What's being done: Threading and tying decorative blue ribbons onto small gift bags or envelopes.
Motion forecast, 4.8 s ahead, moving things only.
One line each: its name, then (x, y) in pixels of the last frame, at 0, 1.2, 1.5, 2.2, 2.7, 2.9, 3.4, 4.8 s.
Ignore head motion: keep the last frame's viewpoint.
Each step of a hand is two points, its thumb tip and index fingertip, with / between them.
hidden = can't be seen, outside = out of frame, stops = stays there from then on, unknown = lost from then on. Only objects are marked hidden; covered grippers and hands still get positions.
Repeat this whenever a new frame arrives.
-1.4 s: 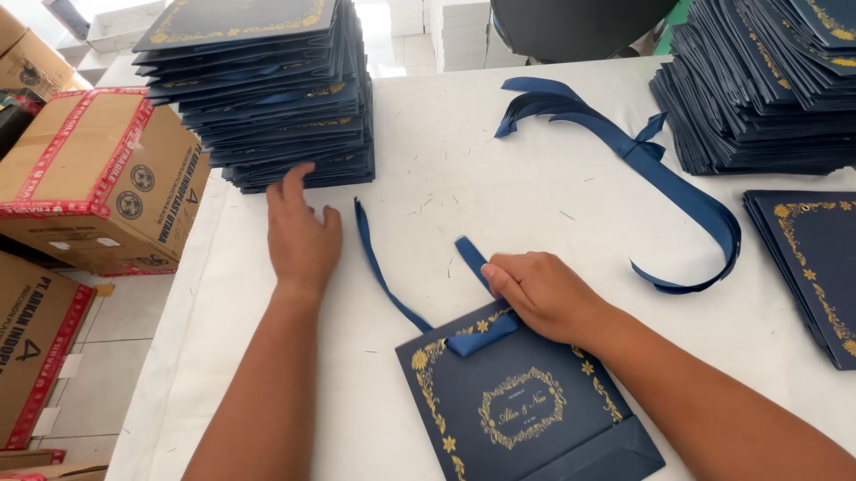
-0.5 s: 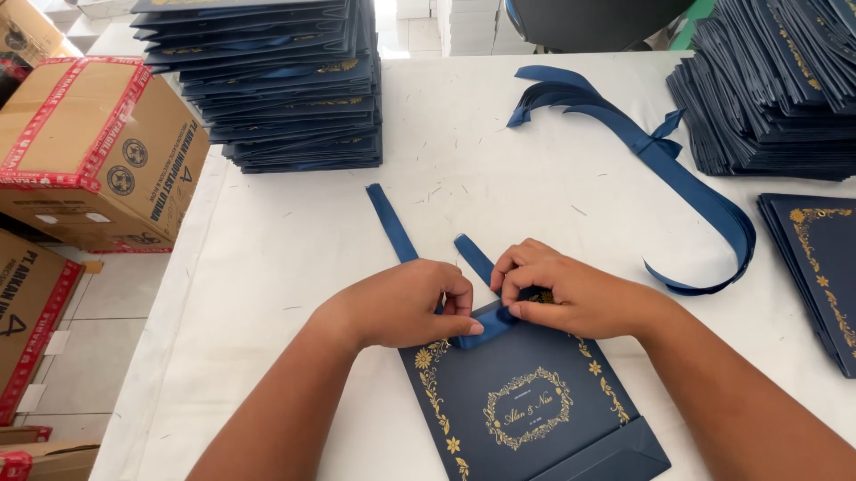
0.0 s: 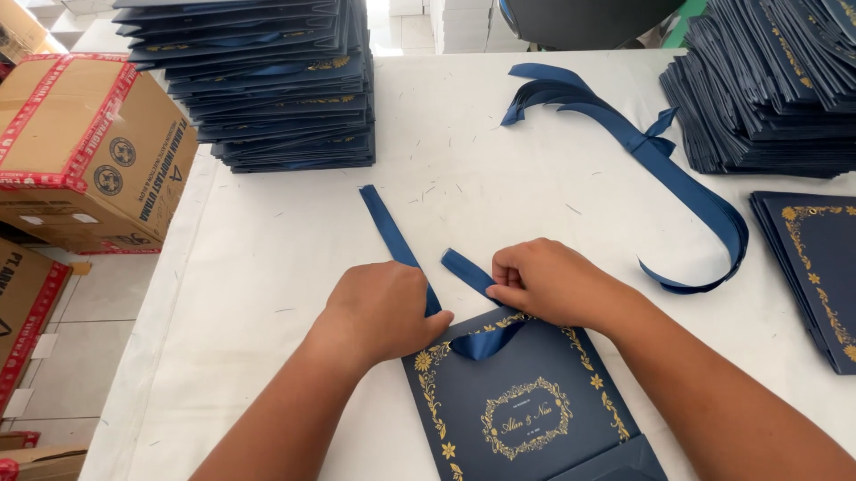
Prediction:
navy gift bag with gold floral border: (526, 408) (495, 409) (502, 403) (505, 403) (507, 403) (497, 411) stops
blue satin ribbon handle: (481, 339) (527, 298) (525, 292) (526, 292) (528, 289) (532, 289) (517, 279) (499, 249)
left hand: (446, 306)/(403, 322) (524, 346)/(508, 319) (525, 339)/(511, 309) (527, 343)/(519, 307) (524, 348)/(519, 305) (519, 320)/(516, 314) (422, 249)/(398, 266) (491, 231)/(477, 180)
right hand: (496, 288)/(511, 298) (543, 225)/(543, 249) (536, 214)/(535, 241) (533, 241)/(535, 258) (540, 228)/(540, 247) (538, 223)/(537, 252) (519, 232)/(516, 232) (498, 218)/(505, 214)

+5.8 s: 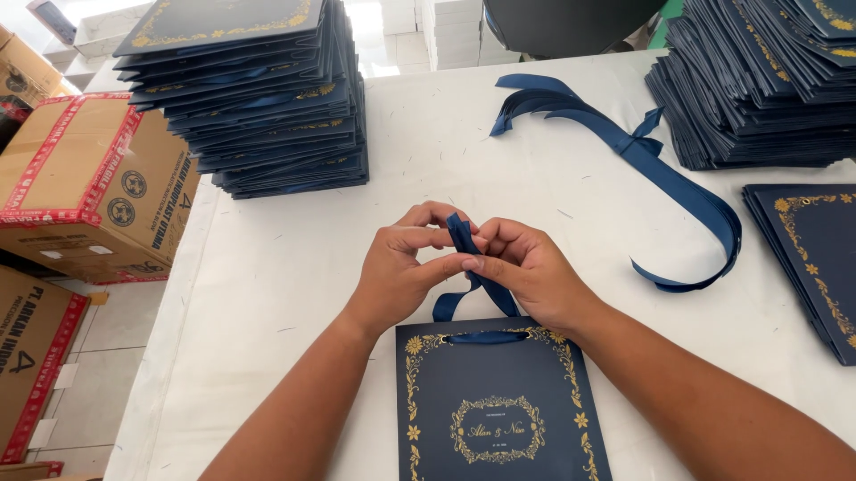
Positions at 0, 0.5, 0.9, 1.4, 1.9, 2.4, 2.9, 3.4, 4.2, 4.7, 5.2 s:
navy gift bag with gold floral border: (498, 418) (498, 418) (498, 418) (498, 418) (498, 418) (498, 418) (498, 418) (498, 418) (507, 385) (505, 375) (501, 382)
blue satin ribbon handle: (479, 274) (483, 277) (483, 278) (483, 276) (475, 270) (486, 273) (486, 269) (486, 282) (463, 263) (448, 254) (452, 293)
left hand: (482, 262)/(483, 237) (474, 238)/(469, 237) (474, 240)/(471, 240) (473, 239)/(470, 239) (474, 240)/(470, 243) (483, 243)/(482, 237) (470, 233)/(483, 216) (470, 252)/(470, 231) (435, 217)/(425, 227) (431, 236)/(426, 196) (437, 277)/(456, 205)
right hand: (465, 255)/(469, 253) (532, 336)/(532, 335) (532, 334)/(531, 338) (523, 337)/(523, 336) (475, 337)/(475, 331) (493, 230)/(466, 207) (477, 245)/(472, 227) (472, 260)/(468, 247) (477, 265)/(467, 273) (456, 272)/(444, 230) (463, 288)/(462, 299)

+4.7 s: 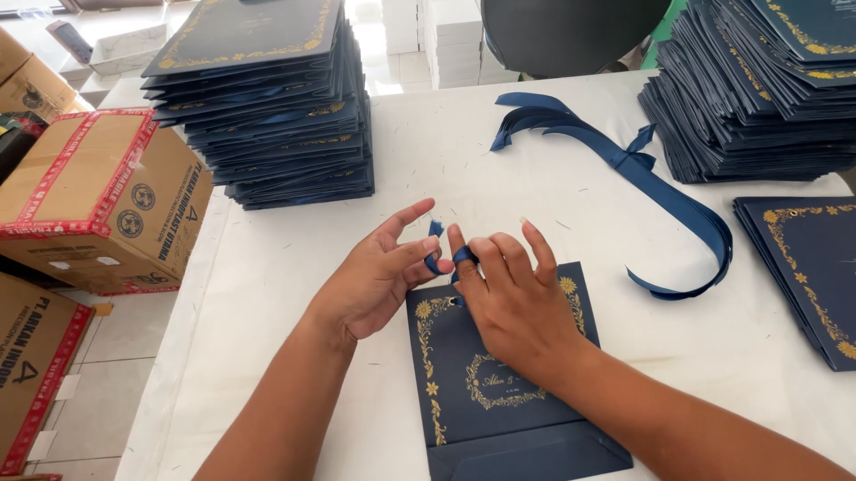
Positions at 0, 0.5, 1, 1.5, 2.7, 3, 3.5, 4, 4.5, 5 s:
blue satin ribbon handle: (453, 261) (458, 296) (461, 296) (452, 300) (465, 285) (469, 283) (474, 287) (479, 276) stops
left hand: (437, 242)/(432, 206) (444, 280)/(461, 214) (450, 284)/(463, 216) (434, 303)/(450, 215) (462, 275)/(452, 204) (464, 272)/(456, 205) (461, 266)/(430, 181) (480, 256)/(485, 252) (477, 258)/(481, 254) (463, 251)/(468, 251)
right hand: (460, 277)/(449, 237) (468, 290)/(467, 302) (468, 283)/(478, 311) (453, 288)/(472, 316) (472, 283)/(470, 288) (476, 277)/(499, 281) (479, 269)/(473, 272) (489, 256)/(485, 253) (489, 255)/(489, 245) (487, 254)/(479, 253)

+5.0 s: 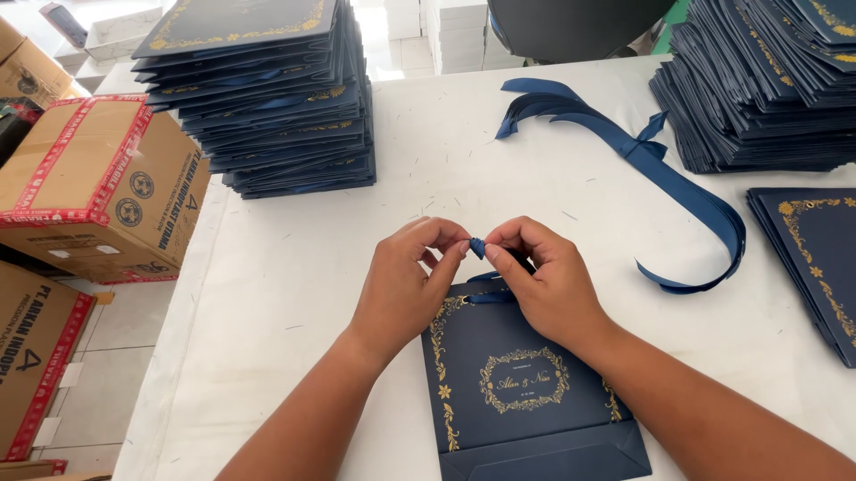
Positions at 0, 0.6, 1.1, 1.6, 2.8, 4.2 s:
left hand: (466, 243)/(471, 243) (466, 241)/(471, 240) (468, 245)/(479, 246) (498, 273)/(499, 238) (492, 267)/(498, 269) (488, 256)/(497, 261)
right hand: (490, 247)/(483, 246) (485, 257)/(481, 247) (487, 259)/(482, 276) (485, 249)/(489, 257) (482, 254)/(485, 257) (503, 241)/(508, 227)

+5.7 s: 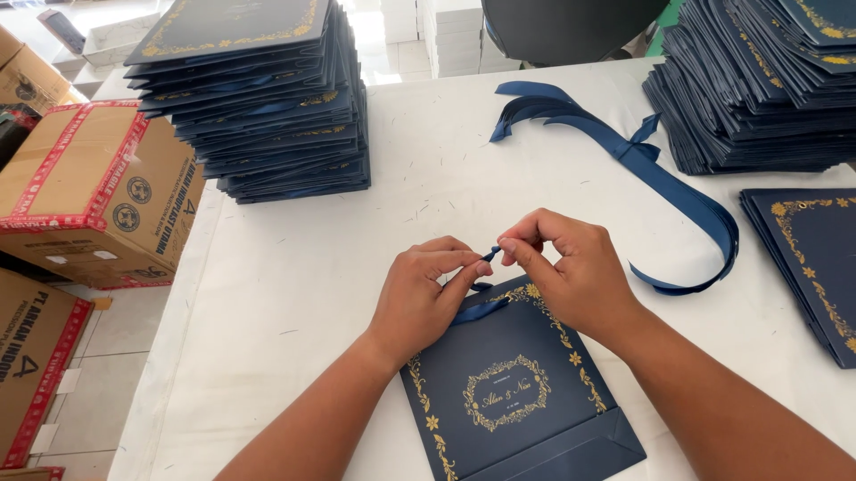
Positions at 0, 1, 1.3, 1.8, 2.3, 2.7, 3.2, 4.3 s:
navy gift bag with gold floral border: (508, 390) (510, 390) (511, 390) (604, 439) outside outside (652, 478) (549, 363)
blue satin ribbon handle: (484, 277) (489, 290) (489, 285) (699, 344) outside outside (604, 450) (556, 345)
left hand: (483, 263)/(494, 269) (492, 269)/(494, 272) (493, 265)/(490, 260) (560, 435)/(511, 408) outside outside outside (472, 357)/(487, 310)
right hand: (507, 240)/(501, 253) (501, 270)/(506, 267) (499, 259)/(502, 256) outside (689, 440)/(695, 422) outside outside/(617, 479) (659, 336)/(709, 269)

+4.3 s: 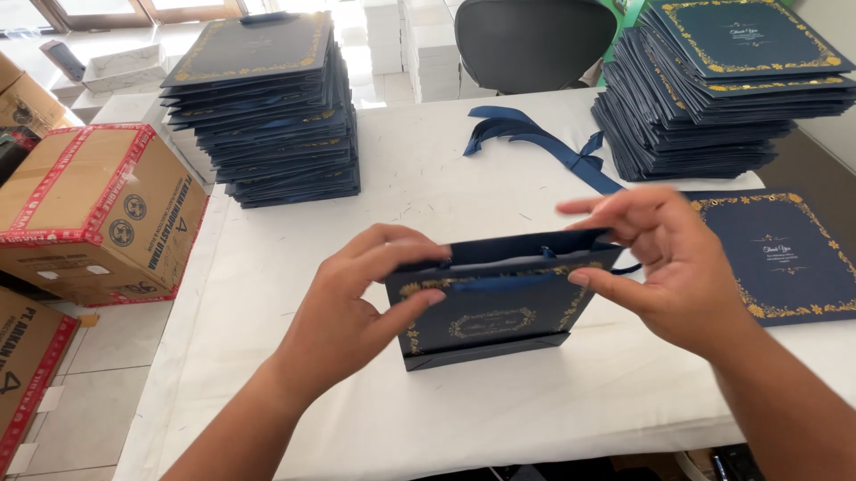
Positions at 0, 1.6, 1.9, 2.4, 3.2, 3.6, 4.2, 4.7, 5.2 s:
navy gift bag with gold floral border: (498, 301) hidden (260, 43) (273, 52) (215, 37) stops
left hand: (438, 293)/(449, 257) (288, 202)/(296, 213) (249, 198)/(268, 203) (257, 199)/(273, 204) (275, 201)/(290, 206) (282, 201)/(297, 209) (293, 204)/(306, 213) (298, 204)/(309, 211) (230, 209)/(244, 201)

